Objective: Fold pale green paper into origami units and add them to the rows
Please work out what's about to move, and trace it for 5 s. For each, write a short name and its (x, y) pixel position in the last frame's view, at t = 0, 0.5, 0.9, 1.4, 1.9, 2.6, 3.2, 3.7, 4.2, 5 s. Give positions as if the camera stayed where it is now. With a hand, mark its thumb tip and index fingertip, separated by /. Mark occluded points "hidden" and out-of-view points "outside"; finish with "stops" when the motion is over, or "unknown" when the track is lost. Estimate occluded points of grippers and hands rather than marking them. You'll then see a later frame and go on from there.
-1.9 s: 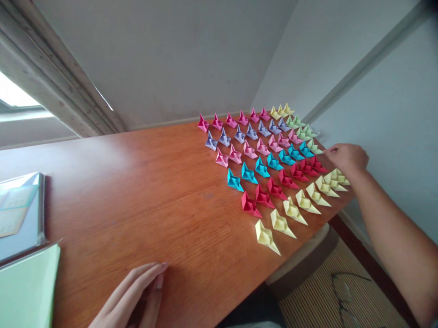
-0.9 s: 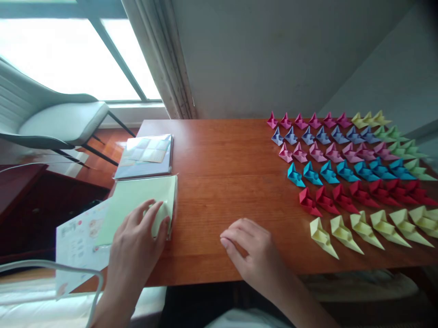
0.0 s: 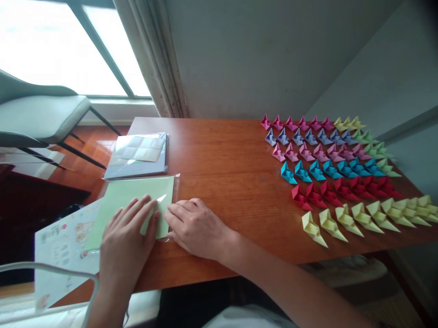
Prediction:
pale green paper sheet: (136, 202) (148, 201) (201, 201) (235, 258) (265, 180) (249, 209) (235, 204) (252, 211) (253, 220) (249, 220)
left hand: (157, 214)/(158, 201) (157, 210)/(153, 198) (160, 208)/(154, 200) (180, 211)/(177, 200) (209, 214)/(205, 203) (250, 213)/(254, 207) (249, 216)/(248, 202) (216, 214)/(221, 190) (234, 217)/(228, 215) (226, 216)/(221, 224)
right hand: (165, 235)/(166, 219) (173, 241)/(176, 212) (219, 246)/(222, 215) (281, 275)/(263, 275) (289, 207)/(282, 207) (266, 247)/(255, 236) (263, 223)/(263, 214) (283, 216)/(281, 212) (279, 210)/(276, 200) (275, 207)/(276, 205)

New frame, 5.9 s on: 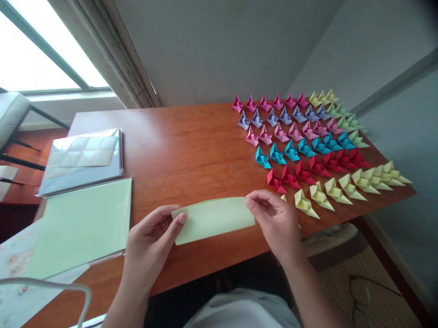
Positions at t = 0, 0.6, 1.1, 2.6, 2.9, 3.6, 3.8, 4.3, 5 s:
pale green paper sheet: (214, 219) (214, 219) (215, 218) (219, 219) (219, 219) (213, 225) (209, 215) (210, 211) (210, 208)
left hand: (187, 216)/(182, 215) (182, 216)/(176, 216) (183, 215)/(178, 215) (186, 217)/(181, 220) (186, 216)/(183, 220) (178, 220)/(175, 223) (180, 212)/(178, 214) (183, 206)/(180, 209) (183, 205)/(181, 209)
right hand: (247, 200)/(246, 201) (248, 201)/(247, 203) (248, 201)/(247, 202) (251, 203)/(252, 198) (251, 203)/(252, 199) (248, 204)/(248, 204) (238, 195)/(238, 198) (238, 190)/(239, 192) (238, 191)/(237, 196)

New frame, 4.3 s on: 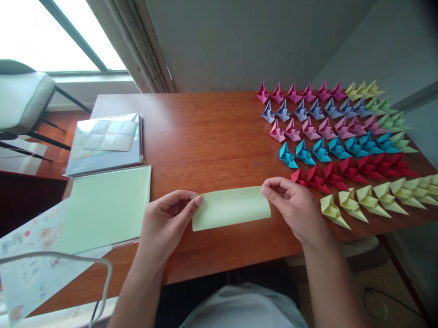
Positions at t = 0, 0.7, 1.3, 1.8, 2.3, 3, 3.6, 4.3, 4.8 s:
left hand: (204, 199)/(200, 202) (202, 198)/(200, 202) (202, 193)/(204, 188) (214, 194)/(214, 199) (219, 206)/(227, 203) (242, 275)/(234, 207) (241, 274)/(243, 210) (217, 278)/(200, 226) (247, 263)/(230, 220)
right hand: (262, 188)/(261, 190) (260, 188)/(258, 193) (256, 185)/(256, 188) (248, 188)/(251, 190) (244, 196)/(238, 200) (247, 229)/(235, 204) (265, 233)/(252, 209) (256, 234)/(245, 211) (258, 235)/(243, 214)

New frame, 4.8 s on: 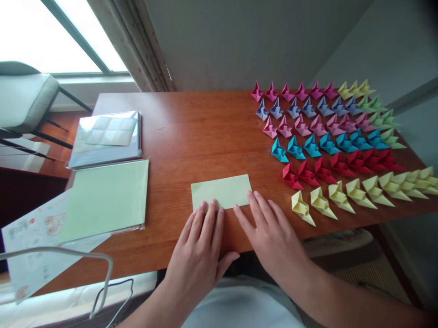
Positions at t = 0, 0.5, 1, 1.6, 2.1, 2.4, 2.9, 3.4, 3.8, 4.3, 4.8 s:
pale green paper sheet: (221, 193) (222, 192) (222, 193) (221, 192) (221, 185) (223, 171) (233, 170) (232, 173) (234, 181) (230, 195) (232, 199)
left hand: (238, 251)/(223, 211) (235, 250)/(224, 211) (241, 250)/(229, 209) (202, 238)/(190, 204) (216, 214)/(220, 193) (218, 193)/(222, 182) (217, 179)/(218, 183) (214, 180)/(215, 183) (219, 185)/(219, 188) (225, 187)/(221, 195) (227, 189)/(221, 201)
right hand: (249, 226)/(236, 205) (251, 216)/(237, 203) (249, 212)/(238, 201) (248, 211)/(238, 201) (243, 206)/(236, 206) (239, 183)/(231, 176) (238, 180)/(245, 153) (240, 177)/(247, 152) (243, 174)/(242, 161) (237, 178)/(235, 177) (235, 181)/(234, 185)

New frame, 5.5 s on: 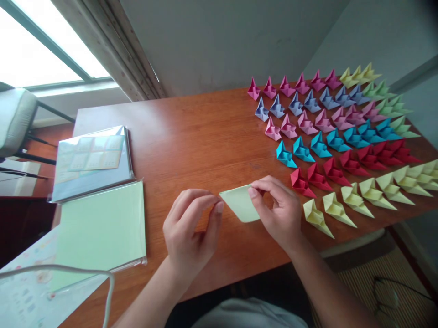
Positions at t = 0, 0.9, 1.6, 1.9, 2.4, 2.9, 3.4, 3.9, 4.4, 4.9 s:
pale green paper sheet: (244, 203) (238, 211) (237, 211) (238, 210) (238, 211) (232, 207) (234, 212) (229, 213) (225, 213) (230, 212)
left hand: (221, 205)/(224, 203) (229, 203)/(232, 205) (231, 203)/(231, 208) (230, 204)/(231, 209) (230, 204)/(231, 206) (220, 205)/(224, 207) (226, 220)/(234, 220) (216, 215)/(221, 219) (214, 203)/(217, 211) (218, 201)/(217, 209)
right hand: (250, 191)/(248, 193) (249, 193)/(249, 180) (245, 193)/(242, 194) (245, 193)/(242, 194) (245, 193)/(240, 193) (262, 189)/(259, 171) (254, 203)/(241, 178) (247, 184)/(238, 168) (238, 190)/(236, 189) (243, 187)/(242, 194)

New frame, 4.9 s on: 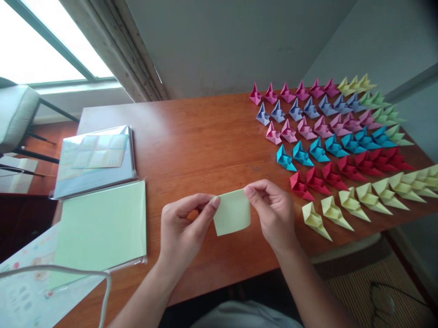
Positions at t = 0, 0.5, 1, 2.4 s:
pale green paper sheet: (232, 212) (230, 212) (228, 211) (212, 200)
left hand: (220, 202)/(219, 209) (216, 200)/(217, 204) (213, 199)/(215, 201) (197, 192)/(197, 192)
right hand: (245, 189)/(244, 195) (243, 189)/(240, 195) (239, 192)/(237, 199) (230, 200)/(234, 214)

